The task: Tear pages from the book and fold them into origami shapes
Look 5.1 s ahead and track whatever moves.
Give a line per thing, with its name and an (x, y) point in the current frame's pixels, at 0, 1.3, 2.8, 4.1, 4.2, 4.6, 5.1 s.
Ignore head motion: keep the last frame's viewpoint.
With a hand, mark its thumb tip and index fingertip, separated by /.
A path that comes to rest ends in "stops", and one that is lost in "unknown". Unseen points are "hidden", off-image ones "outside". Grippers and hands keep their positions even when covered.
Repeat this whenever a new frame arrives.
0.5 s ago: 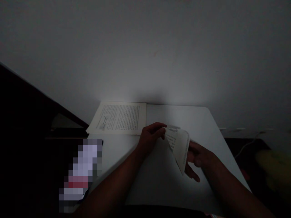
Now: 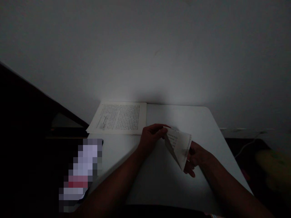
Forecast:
folded printed book page: (179, 147) (165, 124) (169, 146) (168, 145) (168, 145) (172, 145) (175, 154)
left hand: (167, 129)/(168, 129) (151, 119)/(151, 120) (173, 143)/(167, 126) (172, 142)/(167, 127) (172, 142)/(167, 127) (172, 140)/(168, 132) (171, 137)/(167, 142)
right hand: (193, 161)/(180, 159) (183, 140)/(180, 126) (179, 135)/(176, 132) (177, 136)/(177, 139) (176, 135)/(177, 139) (179, 132)/(180, 135) (176, 136)/(179, 139)

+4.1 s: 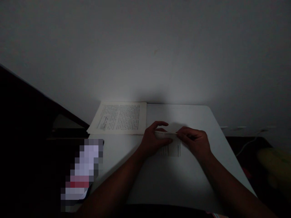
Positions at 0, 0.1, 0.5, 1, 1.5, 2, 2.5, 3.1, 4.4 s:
folded printed book page: (169, 144) (169, 144) (172, 144) (176, 153) (173, 153) (174, 153) (180, 156) (180, 156) (172, 139)
left hand: (173, 141)/(168, 126) (173, 142)/(168, 126) (172, 139)/(169, 131) (172, 136)/(168, 141) (159, 125)/(171, 137) (166, 128)/(175, 129) (171, 169)/(180, 157) (174, 170)/(182, 156) (177, 140)/(168, 130)

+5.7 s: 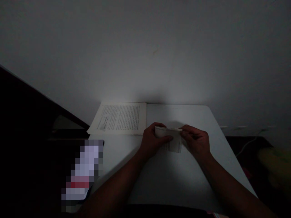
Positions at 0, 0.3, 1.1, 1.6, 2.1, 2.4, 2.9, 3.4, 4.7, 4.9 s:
folded printed book page: (170, 139) (170, 139) (170, 139) (171, 140) (169, 147) (170, 153) (176, 148) (175, 143) (176, 141) (175, 141)
left hand: (173, 139)/(165, 129) (174, 139)/(165, 130) (174, 139)/(166, 130) (175, 141)/(166, 129) (171, 138)/(168, 137) (171, 140)/(171, 141) (168, 135)/(166, 137) (170, 135)/(168, 137) (171, 133)/(166, 144) (170, 132)/(166, 143)
right hand: (181, 133)/(179, 132) (181, 132)/(179, 134) (180, 131)/(179, 134) (180, 131)/(181, 135) (176, 137)/(176, 140) (174, 141)/(172, 143) (181, 132)/(183, 137) (183, 130)/(183, 132) (183, 128)/(183, 129) (182, 128)/(183, 129)

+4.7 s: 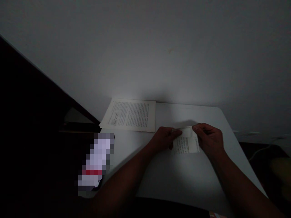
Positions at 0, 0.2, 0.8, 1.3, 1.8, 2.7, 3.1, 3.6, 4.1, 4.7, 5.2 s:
folded printed book page: (186, 140) (185, 140) (185, 142) (182, 140) (178, 142) (181, 152) (182, 152) (182, 145) (183, 141) (184, 144) (182, 138)
left hand: (182, 132)/(176, 142) (181, 131)/(176, 142) (185, 138)/(182, 143) (184, 136)/(178, 132) (184, 136)/(176, 128) (184, 142)/(177, 144) (184, 141)/(175, 144) (183, 134)/(180, 137) (182, 132)/(179, 136) (182, 133)/(180, 134) (177, 128)/(177, 129)
right hand: (193, 128)/(194, 129) (193, 127)/(194, 129) (191, 129)/(192, 132) (191, 129)/(191, 132) (186, 131)/(185, 133) (183, 135)/(182, 138) (183, 135)/(183, 137) (184, 132)/(183, 133) (185, 133)/(185, 135) (185, 134)/(185, 135) (188, 131)/(186, 130)

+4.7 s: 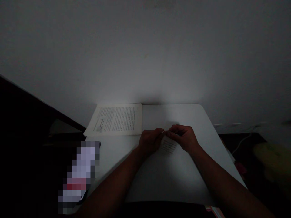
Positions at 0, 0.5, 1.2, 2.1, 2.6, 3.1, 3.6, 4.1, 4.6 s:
folded printed book page: (168, 143) (166, 138) (164, 142) (161, 137) (162, 138) (162, 137) stops
left hand: (164, 133)/(164, 134) (160, 128)/(161, 129) (162, 127)/(161, 132) (157, 123)/(156, 129) stops
right hand: (167, 134)/(168, 135) (170, 130)/(170, 129) (171, 131)/(169, 128) (172, 136)/(168, 132) (171, 137)/(167, 136) (170, 138)/(167, 136) (169, 140)/(165, 138) (168, 144)/(164, 141) (166, 146)/(163, 145)

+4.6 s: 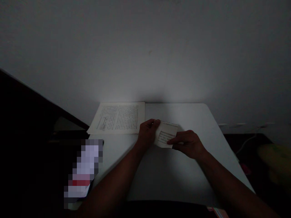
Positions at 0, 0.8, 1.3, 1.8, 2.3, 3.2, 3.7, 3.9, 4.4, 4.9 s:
folded printed book page: (166, 134) (177, 130) (175, 123) (173, 124) (172, 123) (171, 124) stops
left hand: (161, 121)/(160, 127) (170, 132)/(168, 136) (170, 130)/(165, 136) (171, 132)/(171, 144) (171, 132)/(170, 142) (168, 131)/(166, 145) (168, 130)/(167, 142) (168, 130)/(167, 141) (169, 131)/(167, 144) (167, 130)/(166, 144)
right hand: (170, 146)/(167, 144) (191, 126)/(186, 124) (171, 132)/(174, 130) (172, 134)/(174, 133) (177, 126)/(174, 130) (177, 127)/(175, 131) (173, 128)/(173, 124) (178, 125)/(173, 123) (179, 127)/(176, 125) (181, 125)/(177, 126)

